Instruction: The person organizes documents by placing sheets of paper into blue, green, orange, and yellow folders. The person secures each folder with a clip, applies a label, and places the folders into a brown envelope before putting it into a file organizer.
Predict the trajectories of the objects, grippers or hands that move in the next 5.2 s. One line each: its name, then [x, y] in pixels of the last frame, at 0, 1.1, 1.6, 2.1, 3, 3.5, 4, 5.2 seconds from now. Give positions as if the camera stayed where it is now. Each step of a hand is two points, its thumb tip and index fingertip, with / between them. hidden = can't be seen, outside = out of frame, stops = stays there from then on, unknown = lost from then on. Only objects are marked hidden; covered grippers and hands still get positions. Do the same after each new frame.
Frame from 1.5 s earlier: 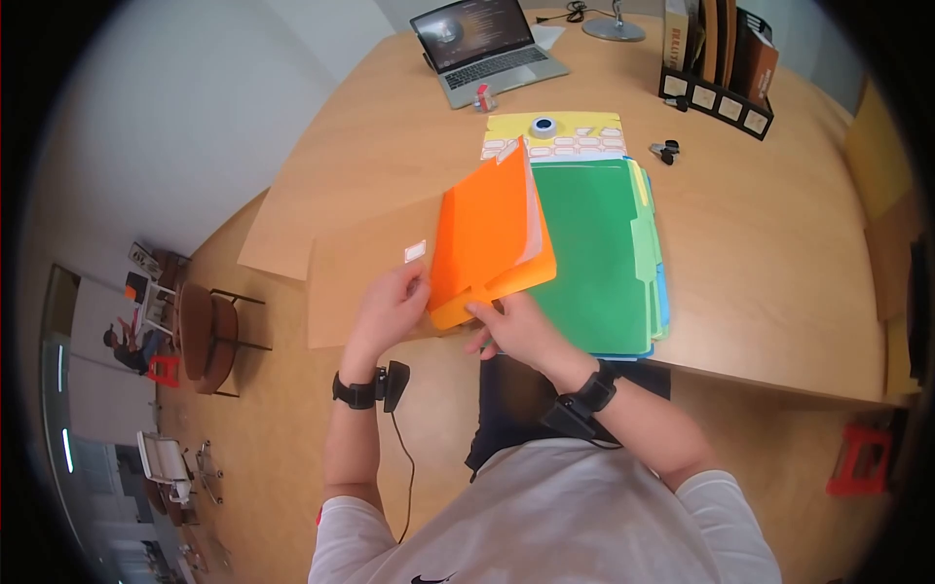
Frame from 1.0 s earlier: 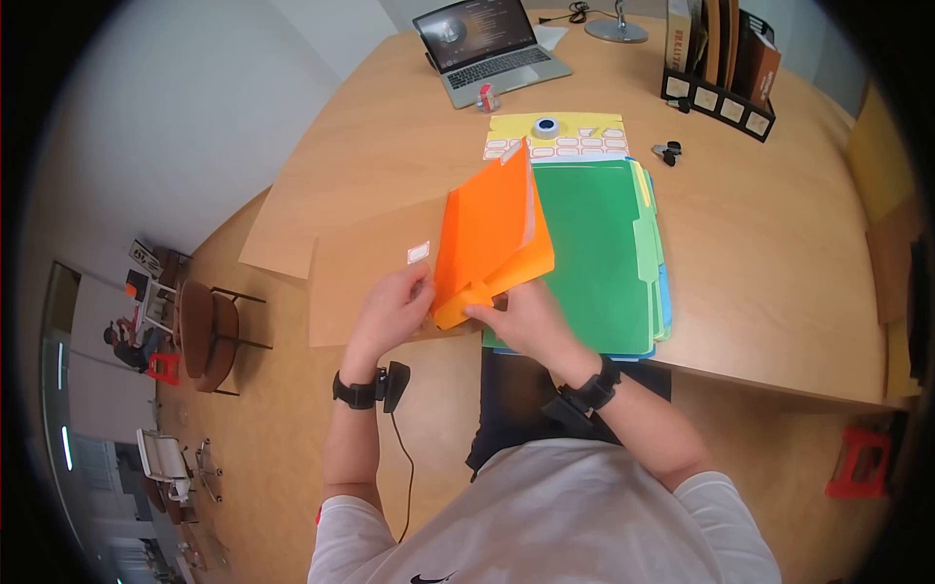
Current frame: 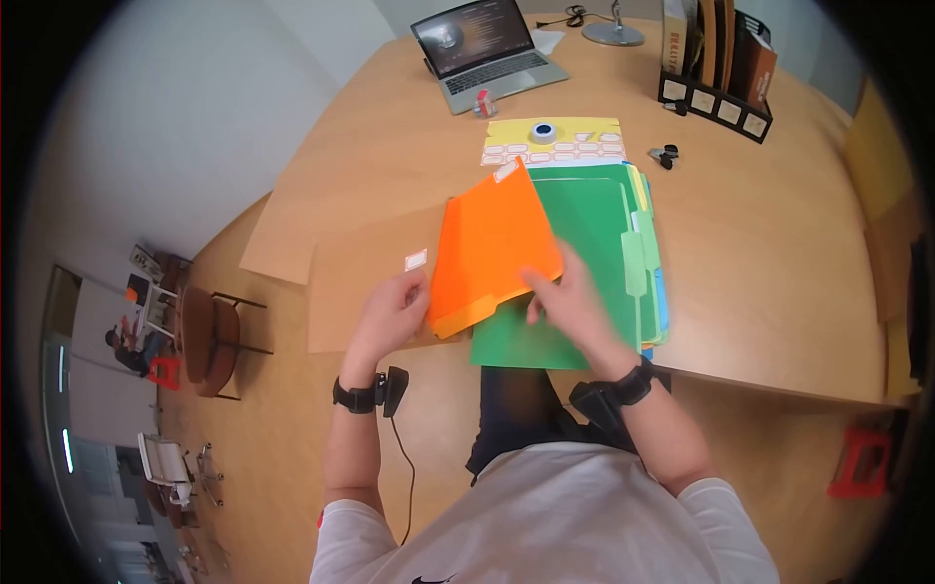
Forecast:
orange folder: [492, 245] [494, 245] [482, 253] [457, 264] [443, 291] [443, 291] [443, 291] hidden
green folder: [584, 245] [584, 245] [584, 245] [584, 245] [576, 264] [610, 262] [620, 201] [524, 235]
left hand: [424, 290]/[419, 302] [452, 350]/[445, 347] [443, 333]/[437, 328] [437, 271]/[430, 275] [429, 273]/[421, 281] [427, 275]/[420, 286] [428, 273]/[430, 278] [438, 283]/[428, 292]
right hand: [527, 270]/[534, 237] [527, 264]/[529, 238] [513, 283]/[518, 257] [479, 310]/[468, 285] [617, 251]/[662, 208] [667, 246]/[671, 232] [715, 250]/[697, 234] [559, 259]/[541, 263]

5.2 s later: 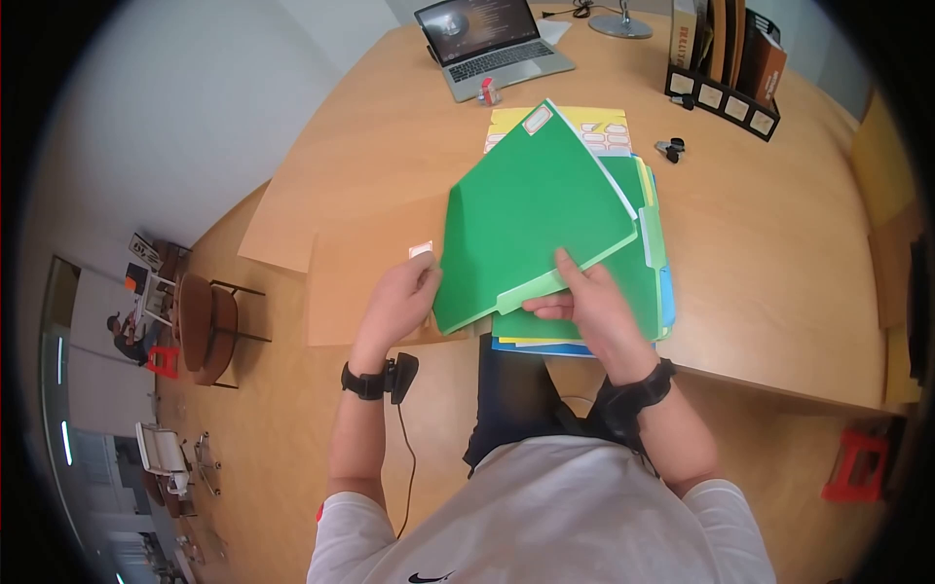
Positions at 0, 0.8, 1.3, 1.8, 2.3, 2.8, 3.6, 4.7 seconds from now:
green folder: [529, 222] [508, 243] [491, 230] [496, 225] [498, 225] [490, 234] [440, 286] hidden
green folder: [621, 270] [621, 270] [621, 270] [621, 270] [621, 270] [621, 270] [621, 270] [612, 246]
brown envelope: [373, 272] [370, 273] [367, 273] [372, 271] [375, 270] [366, 273] [377, 270] [395, 241]
left hand: [437, 272]/[427, 281] [428, 262]/[421, 273] [433, 265]/[425, 270] [437, 328]/[442, 309] [441, 322]/[442, 309] [439, 276]/[423, 274] [434, 258]/[428, 266] [378, 286]/[380, 263]
right hand: [562, 249]/[543, 253] [509, 290]/[498, 288] [486, 287]/[477, 282] [494, 277]/[481, 276] [493, 276]/[485, 272] [535, 250]/[540, 229] [441, 303]/[440, 288] [662, 250]/[674, 229]

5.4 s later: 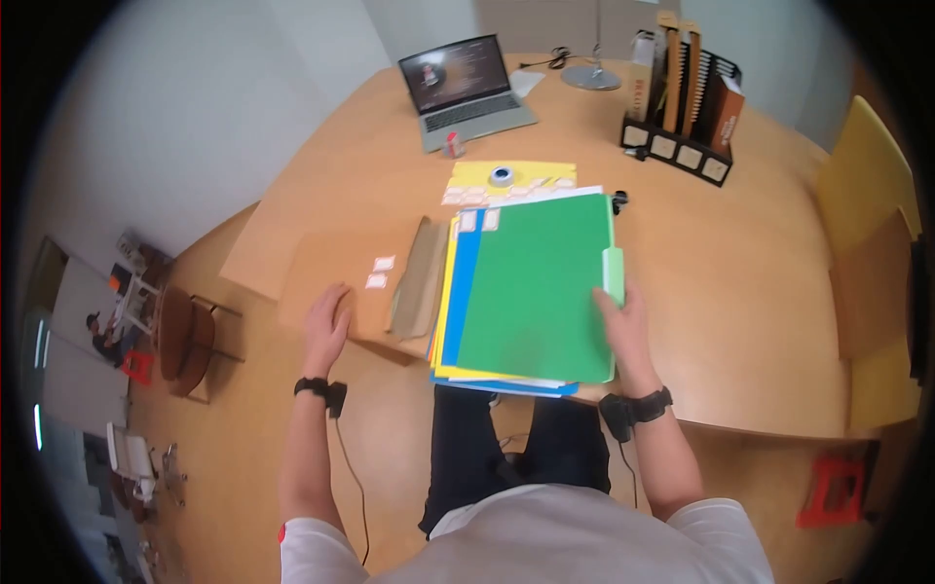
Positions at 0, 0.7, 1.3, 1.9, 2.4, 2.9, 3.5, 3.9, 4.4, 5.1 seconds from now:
green folder: [541, 288] [537, 277] [507, 272] [476, 268] [439, 267] [440, 267] [454, 263] [459, 266] [440, 281] [432, 286]
brown envelope: [355, 283] [356, 278] [344, 276] [342, 280] [336, 282] [335, 282] [342, 278] stops
left hand: [345, 309]/[344, 292] [364, 231]/[365, 246] [390, 267]/[387, 274] [388, 271]/[386, 279] [390, 275]/[391, 280] [391, 275]/[389, 280] [374, 335]/[381, 329] [374, 356]/[379, 345] [377, 339]/[377, 331] [375, 347]/[374, 341]
right hand: [599, 290]/[602, 279] [617, 283]/[619, 263] [592, 280]/[591, 274] [533, 294]/[527, 291] [460, 308]/[456, 300] [446, 307]/[438, 306] [449, 307]/[443, 307] [453, 308]/[444, 310] [455, 321]/[459, 317] [486, 310]/[478, 307]

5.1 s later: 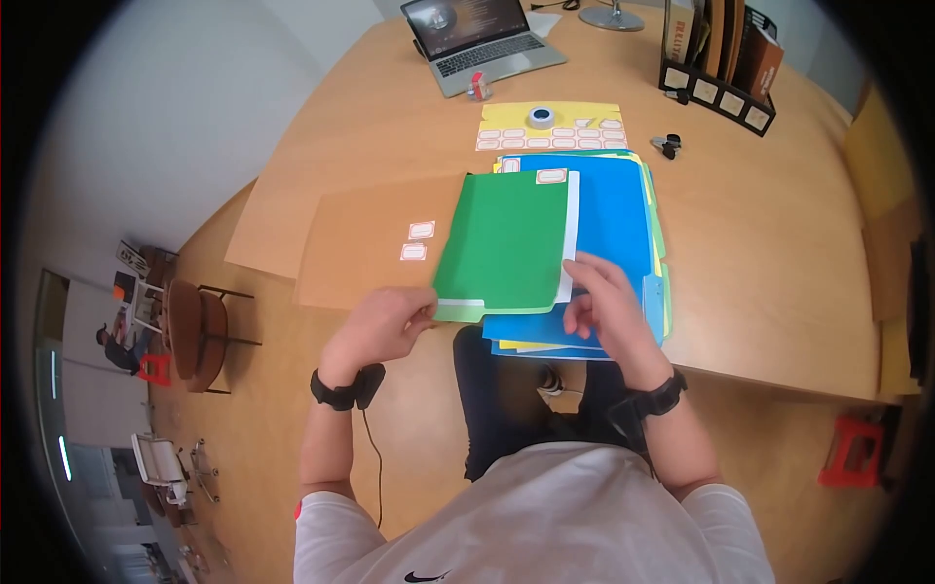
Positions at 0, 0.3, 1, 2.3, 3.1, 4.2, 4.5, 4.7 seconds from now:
green folder: [505, 244] [495, 242] [459, 244] hidden [433, 261] hidden hidden hidden
blue folder: [606, 241] [606, 241] [606, 241] [607, 246] [595, 241] [545, 226] stops
left hand: [424, 321]/[424, 314] [440, 308]/[432, 291] [424, 260]/[413, 266] [434, 276]/[427, 280] [418, 257]/[408, 266] [423, 336]/[438, 329] [433, 335]/[427, 331] [437, 334]/[429, 328]
right hand: [566, 269]/[550, 265] [535, 282]/[521, 274] [477, 283]/[467, 268] [656, 215]/[674, 208] [668, 239]/[666, 242] [582, 254]/[572, 247] [578, 257]/[568, 249] [576, 261]/[565, 254]

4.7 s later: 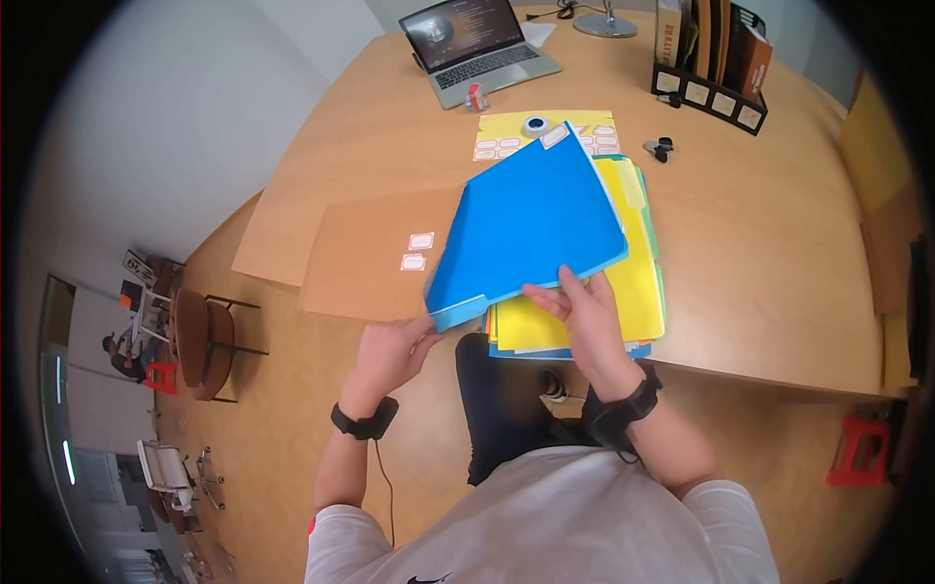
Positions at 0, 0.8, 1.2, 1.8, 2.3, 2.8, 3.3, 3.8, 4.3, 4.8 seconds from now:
left hand: [436, 337]/[430, 331] [438, 335]/[430, 330] [437, 330]/[430, 329] [439, 328]/[432, 325] [436, 328]/[429, 311] [439, 325]/[425, 309] [440, 323]/[432, 305] [435, 319]/[429, 309] [426, 315]/[426, 307] [423, 317]/[421, 311]
right hand: [568, 263]/[558, 257] [562, 267]/[551, 259] [563, 268]/[551, 258] [586, 263]/[574, 256] [584, 262]/[572, 254] [586, 255]/[574, 248] [584, 258]/[568, 254] [591, 254]/[583, 242] [586, 269]/[577, 258] [587, 267]/[577, 254]

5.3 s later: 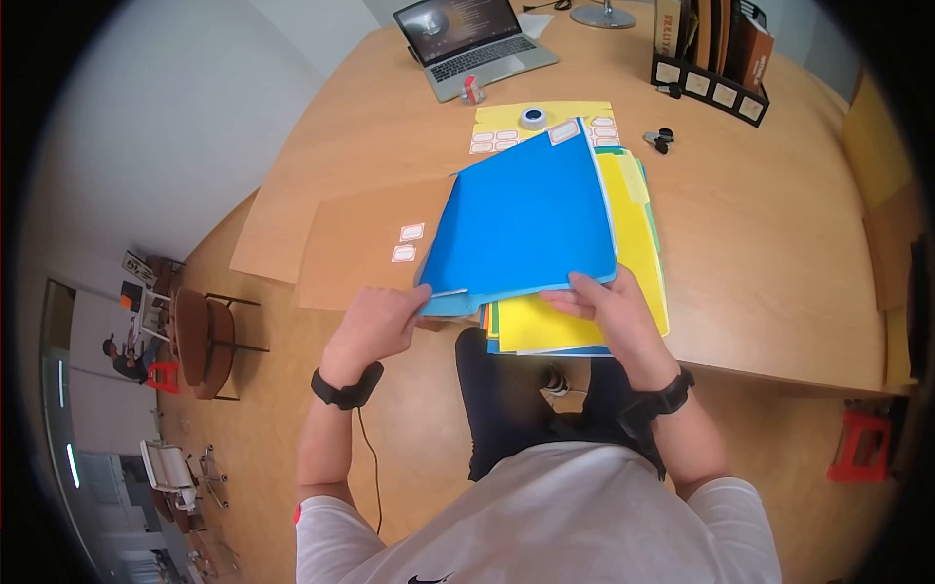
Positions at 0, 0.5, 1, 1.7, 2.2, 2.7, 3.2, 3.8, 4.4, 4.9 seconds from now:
blue folder: [522, 223] [523, 223] [520, 228] [521, 228] [517, 235] [499, 248] [454, 248] [427, 252] hidden hidden
brown envelope: [371, 242] [369, 243] [368, 243] [369, 242] [370, 242] [365, 246] [353, 254] [359, 257] [389, 252] [375, 274]
left hand: [417, 313]/[419, 303] [416, 310]/[414, 305] [404, 314]/[412, 307] [401, 318]/[415, 310] [407, 315]/[417, 309] [417, 279]/[409, 284] [405, 275]/[398, 283] [409, 278]/[403, 286] [303, 276]/[289, 278] [305, 343]/[306, 336]
right hand: [576, 270]/[569, 255] [582, 267]/[573, 252] [580, 279]/[571, 266] [577, 282]/[568, 270] [556, 293]/[550, 275] [557, 280]/[562, 249] [486, 275]/[497, 234] [430, 286]/[425, 263] [473, 318]/[456, 319] [401, 311]/[398, 315]

